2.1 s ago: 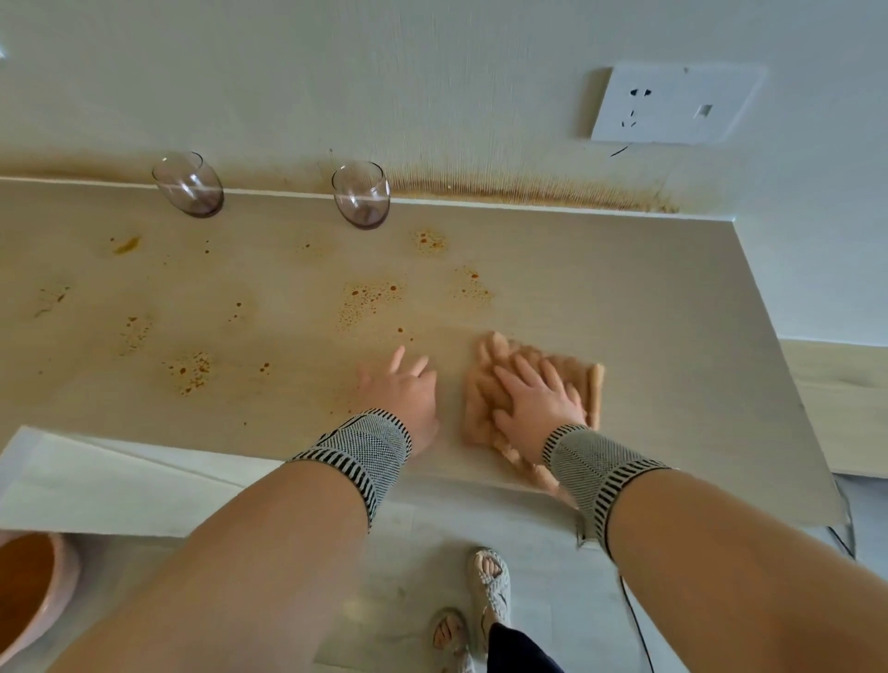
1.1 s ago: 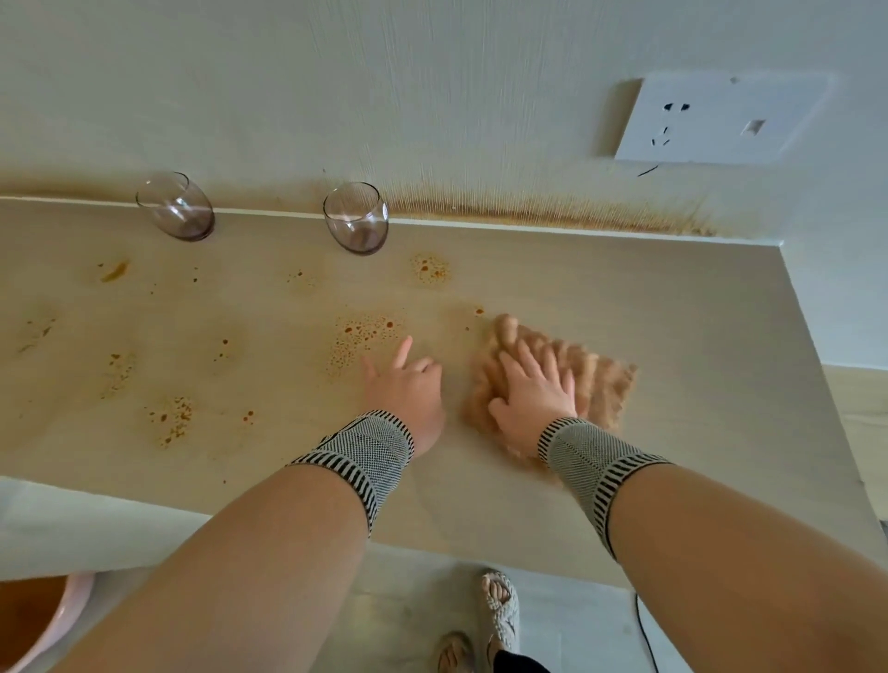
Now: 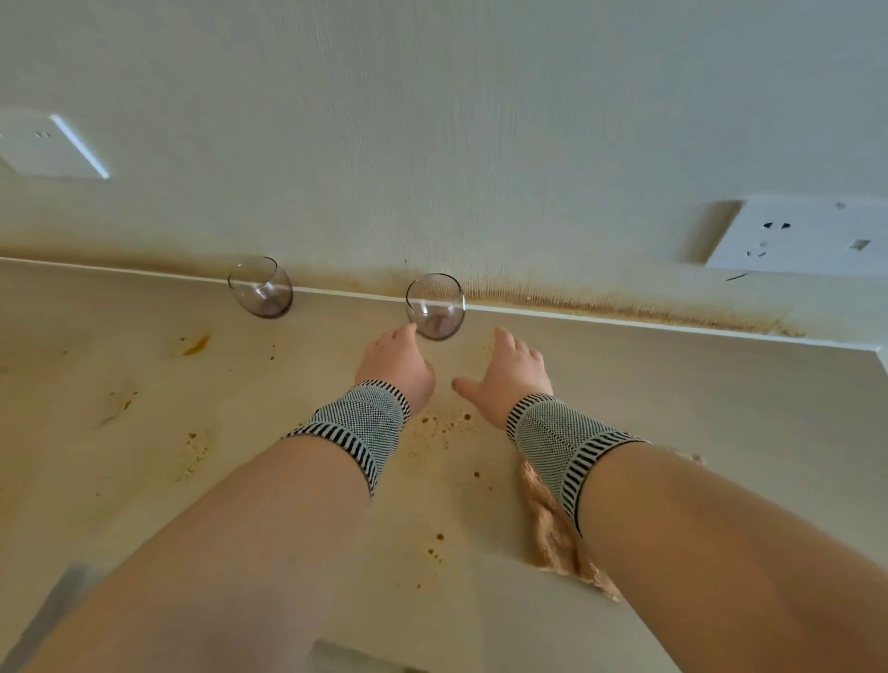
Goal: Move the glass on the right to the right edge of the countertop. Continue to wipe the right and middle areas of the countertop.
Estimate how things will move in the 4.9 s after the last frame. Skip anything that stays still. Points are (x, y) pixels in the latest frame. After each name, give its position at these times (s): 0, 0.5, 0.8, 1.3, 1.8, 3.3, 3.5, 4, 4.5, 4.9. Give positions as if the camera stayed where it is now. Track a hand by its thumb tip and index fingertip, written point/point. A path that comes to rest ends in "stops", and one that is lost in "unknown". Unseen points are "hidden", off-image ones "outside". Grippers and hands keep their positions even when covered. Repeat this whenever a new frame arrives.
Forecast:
orange-brown rag: (572, 534) (572, 534) (572, 534) (572, 534) (572, 534) (646, 533) (606, 545) (631, 558) (662, 562) (599, 594)
purple-tinted drinking glass: (436, 307) (440, 309) (472, 309) (671, 336) (691, 330) stops
left hand: (422, 359)/(408, 320) (410, 316)/(418, 318) (427, 323)/(451, 303) (625, 354)/(630, 330) (632, 361)/(640, 324) (471, 513)/(490, 460) (469, 510)/(487, 464) (474, 526)/(481, 464) (489, 594)/(451, 511) (488, 595)/(454, 510)
right hand: (456, 379)/(502, 324) (435, 342)/(467, 320) (469, 343)/(498, 314) (674, 374)/(692, 337) (702, 372)/(715, 338) (558, 515)/(604, 463) (543, 541)/(566, 471) (576, 544)/(583, 481) (593, 547)/(634, 481) (531, 605)/(532, 519)

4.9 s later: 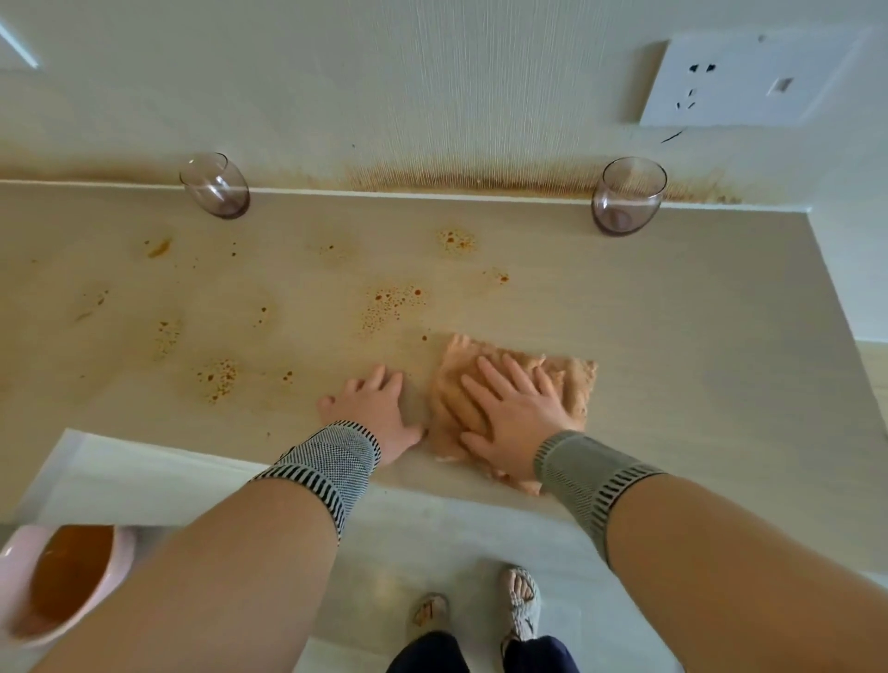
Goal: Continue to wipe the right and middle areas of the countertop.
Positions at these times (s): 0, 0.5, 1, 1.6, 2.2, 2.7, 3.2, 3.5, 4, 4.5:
orange-brown rag: (512, 408) (520, 420) (518, 429) (590, 445) (552, 465) (582, 472) (566, 472) (475, 448) (713, 466) (709, 438)
left hand: (425, 424)/(399, 364) (428, 424)/(399, 363) (420, 425)/(398, 364) (397, 455)/(399, 397) (382, 457)/(390, 404) (386, 459)/(382, 408) (371, 459)/(373, 408) (372, 459)/(381, 417) (535, 462)/(528, 409) (537, 438)/(522, 413)
right hand: (458, 425)/(465, 363) (473, 425)/(476, 374) (469, 438)/(490, 385) (523, 436)/(582, 398) (480, 500)/(490, 422) (503, 498)/(537, 428) (486, 504)/(513, 425) (415, 481)/(418, 406) (648, 460)/(679, 407) (656, 427)/(695, 378)

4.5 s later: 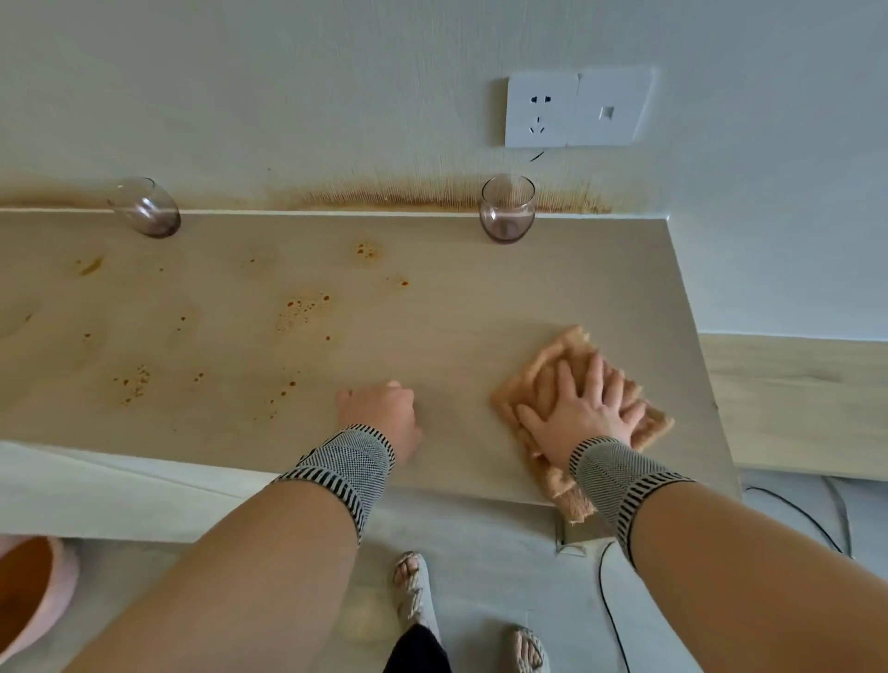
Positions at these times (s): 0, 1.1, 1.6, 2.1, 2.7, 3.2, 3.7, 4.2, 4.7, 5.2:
orange-brown rag: (576, 416) (414, 340) (385, 320) (382, 308) (438, 282) (427, 269) (419, 262) (415, 256) (405, 244) (407, 245)
left hand: (416, 420)/(409, 401) (321, 340)/(326, 317) (319, 333)/(313, 290) (311, 315)/(311, 295) (318, 301)/(309, 278) (311, 282)/(308, 254) (303, 272)/(308, 250) (306, 271)/(306, 247) (303, 264)/(308, 246) (300, 265)/(307, 248)
right hand: (519, 405)/(559, 362) (369, 341)/(390, 303) (351, 327)/(348, 293) (357, 316)/(339, 291) (406, 277)/(416, 249) (397, 266)/(417, 239) (390, 259)/(405, 235) (387, 249)/(397, 233) (378, 234)/(387, 226) (379, 242)/(391, 222)

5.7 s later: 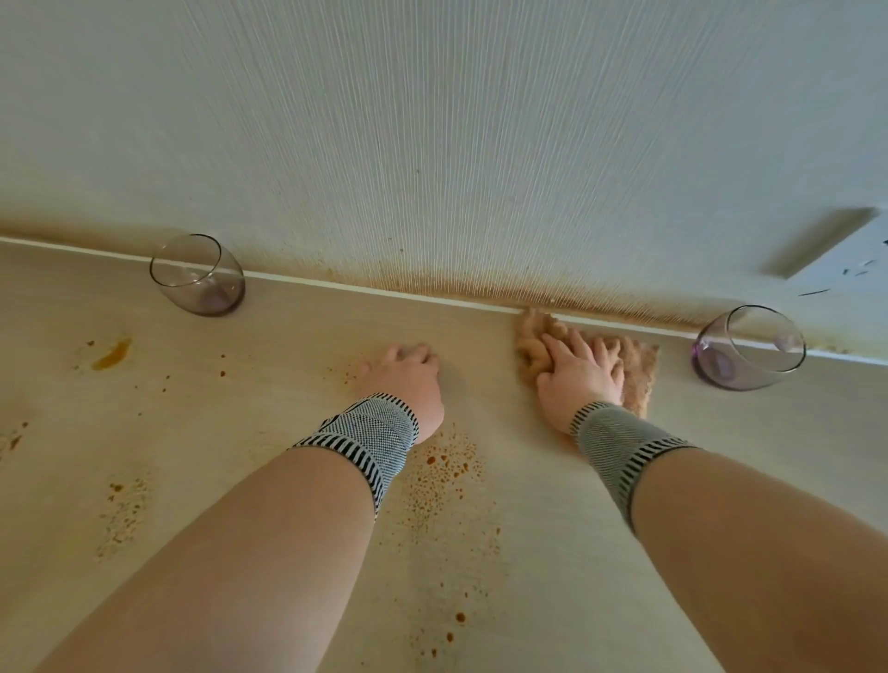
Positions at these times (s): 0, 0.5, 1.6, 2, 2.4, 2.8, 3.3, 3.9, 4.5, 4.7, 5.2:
orange-brown rag: (587, 372) (584, 392) (498, 428) (497, 434) (567, 446) (611, 467) (607, 491) (525, 520) (524, 552) (603, 581) (572, 580)
left hand: (430, 396)/(435, 347) (425, 399)/(430, 348) (398, 445)/(403, 386) (399, 446)/(405, 388) (402, 446)/(404, 385) (394, 479)/(384, 418) (390, 545)/(384, 461) (392, 542)/(384, 460) (383, 570)/(374, 477) (377, 601)/(367, 501) (367, 601)/(370, 503)
right hand: (546, 367)/(547, 331) (533, 384)/(559, 346) (465, 448)/(451, 389) (454, 454)/(444, 393) (503, 446)/(524, 391) (543, 456)/(593, 412) (538, 486)/(584, 434) (480, 534)/(468, 462) (492, 573)/(493, 490) (526, 565)/(584, 512) (486, 566)/(542, 506)

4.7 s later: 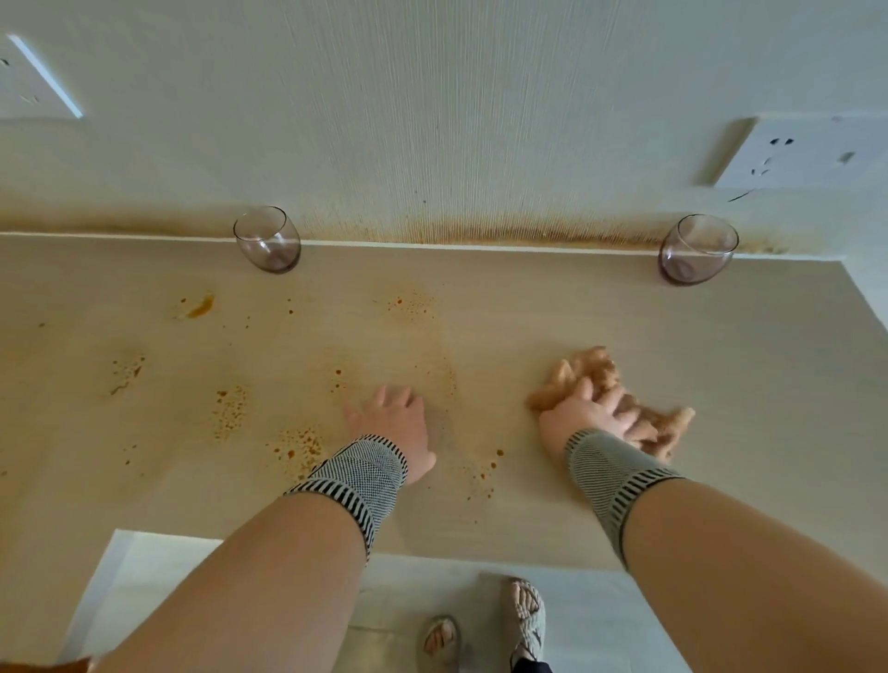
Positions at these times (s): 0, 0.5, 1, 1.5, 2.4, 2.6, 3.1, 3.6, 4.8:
orange-brown rag: (605, 416) (582, 418) (554, 422) (515, 442) (492, 454) (565, 450) (566, 457) (576, 471) (455, 515)
left hand: (434, 451)/(417, 387) (426, 452)/(419, 389) (430, 453)/(419, 389) (411, 463)/(406, 399) (400, 470)/(383, 408) (398, 471)/(385, 408) (397, 469)/(384, 410) (398, 487)/(389, 423) (420, 551)/(425, 479)
right hand: (545, 412)/(585, 375) (515, 416)/(553, 374) (494, 431)/(520, 378) (463, 457)/(476, 398) (442, 473)/(460, 408) (503, 453)/(554, 407) (501, 459)/(554, 416) (513, 486)/(565, 420) (451, 553)/(450, 484)

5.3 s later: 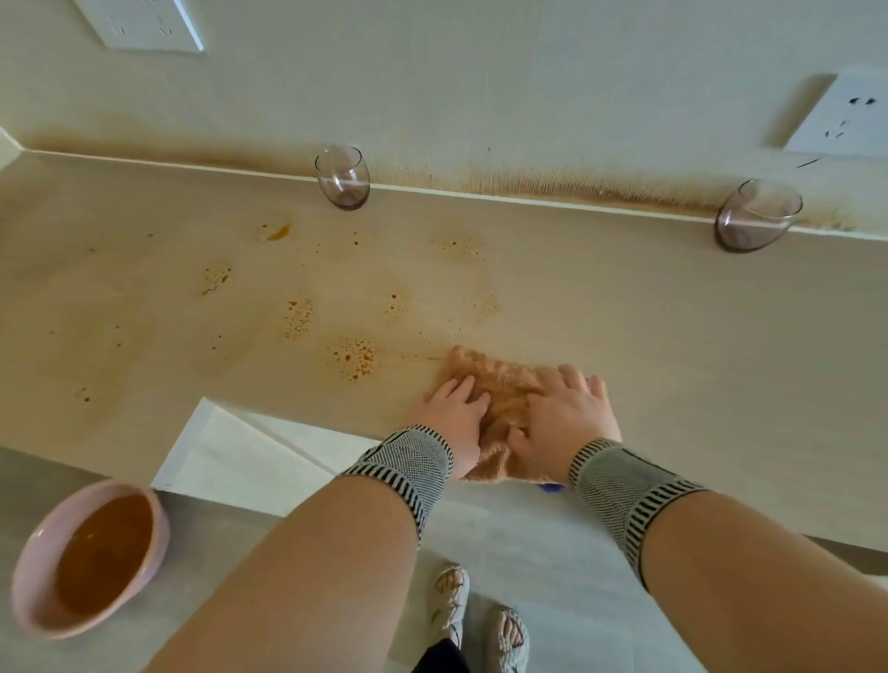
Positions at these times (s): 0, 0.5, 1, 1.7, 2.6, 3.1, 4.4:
orange-brown rag: (508, 413) (552, 389) (530, 371) (562, 340) (561, 329) (556, 308) (516, 274)
left hand: (469, 434)/(489, 382) (431, 389)/(435, 348) (422, 361)/(425, 325) (419, 330)/(419, 295) (409, 328)/(416, 309) (427, 299)/(424, 261) (417, 270)/(416, 266)
right hand: (506, 423)/(525, 406) (507, 397)/(533, 339) (480, 370)/(486, 335) (531, 322)/(553, 299) (525, 308)/(562, 291) (521, 293)/(559, 271) (501, 257)/(517, 248)

